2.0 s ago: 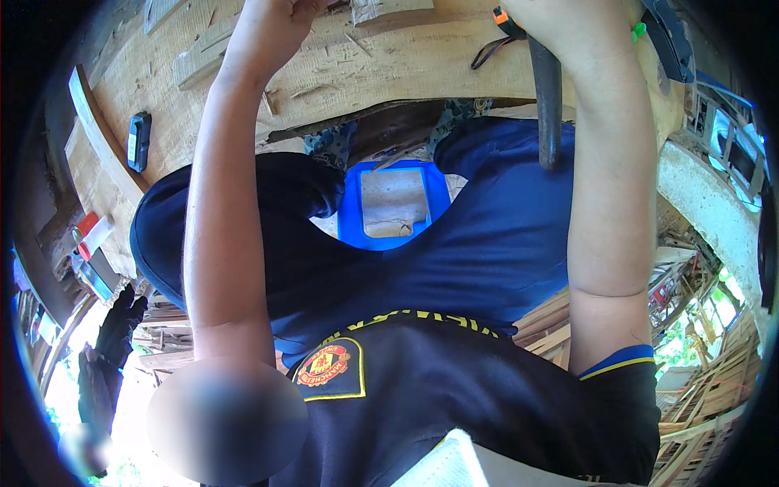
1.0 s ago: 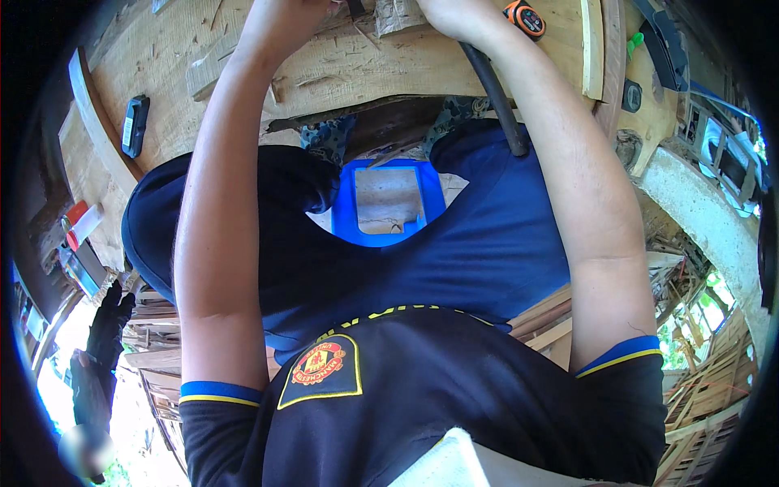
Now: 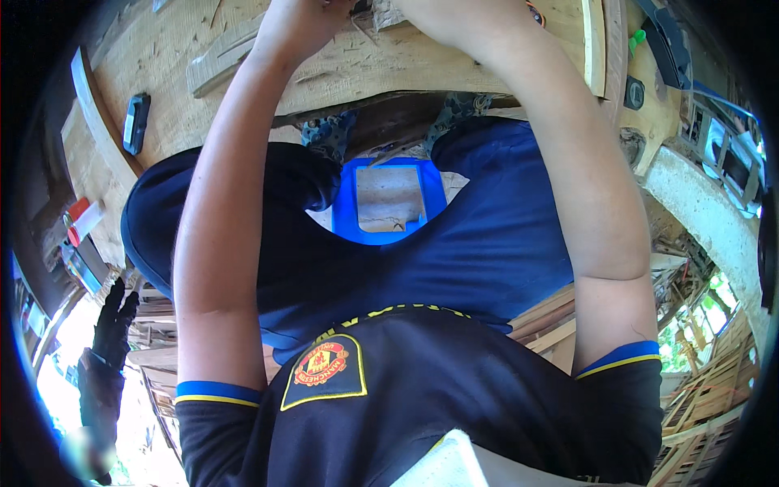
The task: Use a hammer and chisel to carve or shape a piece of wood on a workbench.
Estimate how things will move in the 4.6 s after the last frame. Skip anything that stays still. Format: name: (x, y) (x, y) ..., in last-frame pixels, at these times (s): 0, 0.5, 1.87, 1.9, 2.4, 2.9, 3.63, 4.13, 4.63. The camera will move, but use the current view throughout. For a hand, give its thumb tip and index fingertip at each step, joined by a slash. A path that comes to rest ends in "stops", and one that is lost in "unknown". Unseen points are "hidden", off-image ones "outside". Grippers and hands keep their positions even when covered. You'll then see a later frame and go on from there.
hammer with dark handle: (468, 59) (446, 44) (443, 39) (450, 38) (541, 63) (556, 80) (561, 90) (565, 97) (559, 100)

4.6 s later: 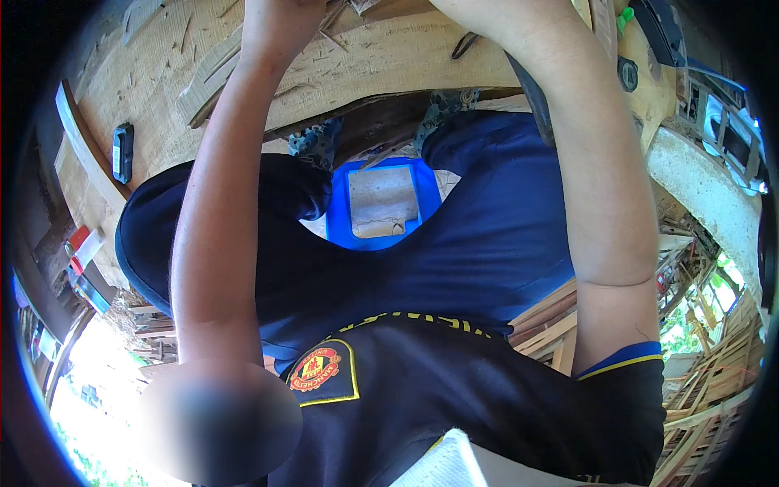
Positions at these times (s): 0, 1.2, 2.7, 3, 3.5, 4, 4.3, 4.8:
hammer with dark handle: (531, 88) hidden outside outside (390, 11) (386, 14) stops

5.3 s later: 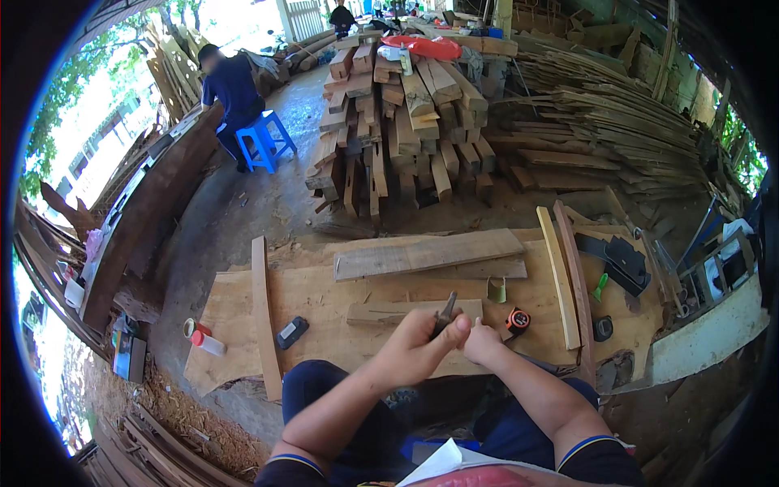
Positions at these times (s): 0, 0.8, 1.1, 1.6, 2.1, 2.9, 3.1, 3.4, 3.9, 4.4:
metal chisel: (446, 313) (419, 292) (429, 295) (434, 312) (438, 311) (447, 316) stops
left hand: (472, 319)/(465, 344) (434, 295)/(422, 297) (435, 304)/(435, 301) (442, 321)/(432, 315) (443, 320)/(436, 318) (449, 325)/(445, 322) (449, 326)/(444, 321) (452, 326)/(443, 321) (456, 328)/(444, 323) (451, 319)/(438, 317)

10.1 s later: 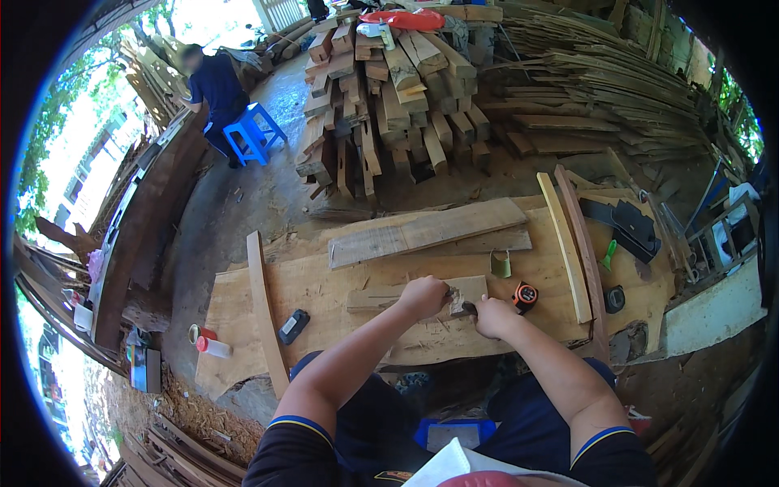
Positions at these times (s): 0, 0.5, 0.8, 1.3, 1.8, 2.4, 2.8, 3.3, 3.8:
hammer with dark handle: (471, 309) (470, 309) (470, 309) (470, 313) (485, 273) (446, 263) (448, 279) (461, 263) (462, 264)
metal chisel: (448, 295) (445, 286) (445, 283) (445, 288) (442, 279) (444, 281) stops
right hand: (472, 317)/(483, 313) (472, 318)/(481, 312) (473, 319)/(481, 313) (471, 322)/(481, 319) (480, 281)/(494, 291) (451, 271)/(458, 269) (451, 285)/(461, 285) (460, 272)/(469, 273) (462, 271)/(470, 273)

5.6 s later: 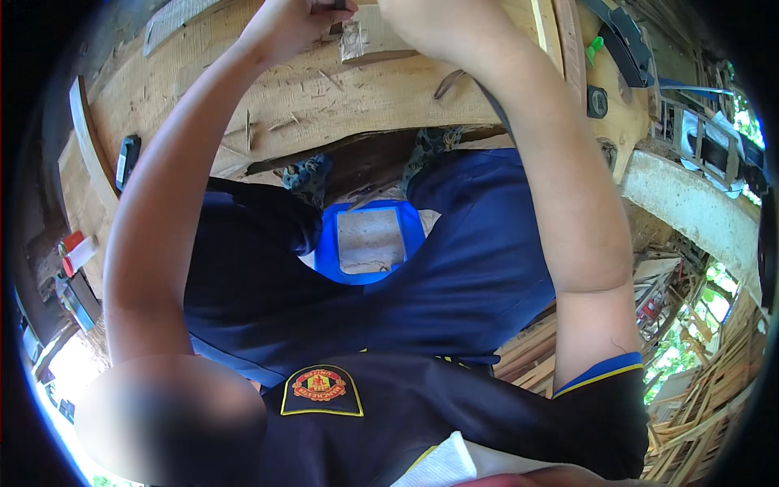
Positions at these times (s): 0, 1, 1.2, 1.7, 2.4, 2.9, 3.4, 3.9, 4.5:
hammer with dark handle: (493, 103) (475, 99) (490, 104) (471, 103) (471, 99) (470, 120) (423, 80) (416, 80) (397, 74)
metal chisel: (338, 9) outside (344, 2) outside outside (332, 1) (334, 17) (324, 20) (310, 30)
notched wooden block: (319, 45) (319, 45) (319, 45) (319, 45) (319, 45) (319, 45) (319, 45) (301, 71) (283, 77)
left hand: outside/(349, 5) (344, 11)/(349, 6) (339, 16)/(345, 11) (345, 14)/(348, 11) (348, 16)/(346, 11) (335, 17)/(335, 12) (338, 11)/(340, 15) (329, 31)/(328, 27) (315, 3)/(321, 5)
right hand: outside outside outside outside outside outside outside/(384, 21) outside/(373, 27) outside/(362, 22)

